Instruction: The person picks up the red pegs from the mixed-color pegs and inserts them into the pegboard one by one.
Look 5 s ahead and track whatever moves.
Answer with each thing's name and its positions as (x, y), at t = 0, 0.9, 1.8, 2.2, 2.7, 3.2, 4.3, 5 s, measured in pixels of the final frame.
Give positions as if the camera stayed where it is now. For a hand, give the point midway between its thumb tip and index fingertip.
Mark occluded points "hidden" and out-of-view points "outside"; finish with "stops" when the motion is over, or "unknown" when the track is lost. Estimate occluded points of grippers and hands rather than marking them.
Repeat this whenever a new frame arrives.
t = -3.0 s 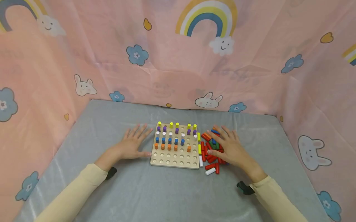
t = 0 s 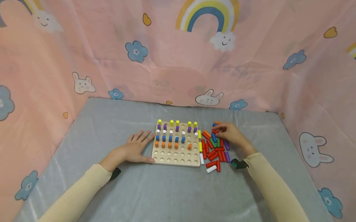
red cylindrical peg: (216, 131) (212, 129) (201, 136) (196, 140) (190, 143) (184, 145) (166, 148) (159, 148)
right hand: (219, 132) (214, 130) (204, 137) (200, 140) (194, 145) (189, 146) (170, 149) (162, 149)

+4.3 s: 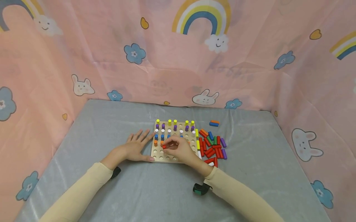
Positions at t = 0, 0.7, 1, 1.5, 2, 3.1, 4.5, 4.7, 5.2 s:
red cylindrical peg: (165, 147) (157, 147) (156, 147) stops
right hand: (168, 147) (161, 147) (159, 147) (159, 147) (159, 147) (159, 147) (187, 133) (195, 130) (205, 128)

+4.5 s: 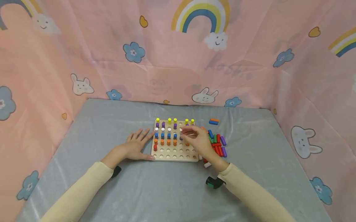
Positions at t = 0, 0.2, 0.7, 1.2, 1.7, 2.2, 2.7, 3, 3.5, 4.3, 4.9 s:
right hand: (187, 132) (194, 128) (205, 127) (205, 129) (205, 131) (205, 132) (205, 133) (205, 133) (206, 131) (206, 129) (201, 129)

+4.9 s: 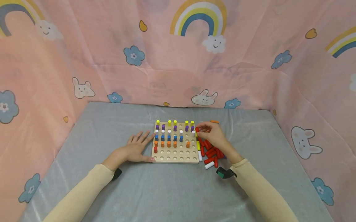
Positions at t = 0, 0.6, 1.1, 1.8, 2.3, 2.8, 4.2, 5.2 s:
red cylindrical peg: (198, 129) (192, 132) (185, 136) (178, 141) (173, 143) (169, 145) (163, 148) (163, 149)
right hand: (201, 130) (196, 132) (189, 137) (182, 141) (176, 144) (172, 145) (167, 149) (167, 149)

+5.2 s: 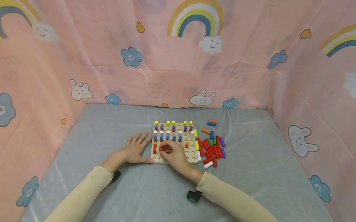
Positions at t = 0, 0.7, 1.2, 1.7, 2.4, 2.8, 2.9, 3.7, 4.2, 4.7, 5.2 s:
right hand: (165, 149) (165, 150) (165, 150) (167, 147) (180, 144) (191, 138) (194, 136) (204, 135) (204, 138) stops

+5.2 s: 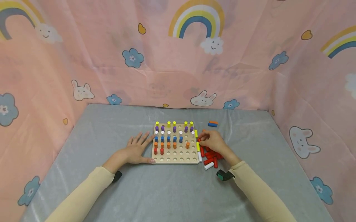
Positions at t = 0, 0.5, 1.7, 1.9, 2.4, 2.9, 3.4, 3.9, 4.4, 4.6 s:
red cylindrical peg: (199, 141) (199, 140) (199, 136) (197, 137) (193, 138) (187, 141) (182, 144) (177, 145) (173, 147) (172, 147)
right hand: (204, 140) (203, 140) (202, 137) (201, 137) (197, 139) (190, 142) (186, 144) (180, 146) (177, 147) (176, 147)

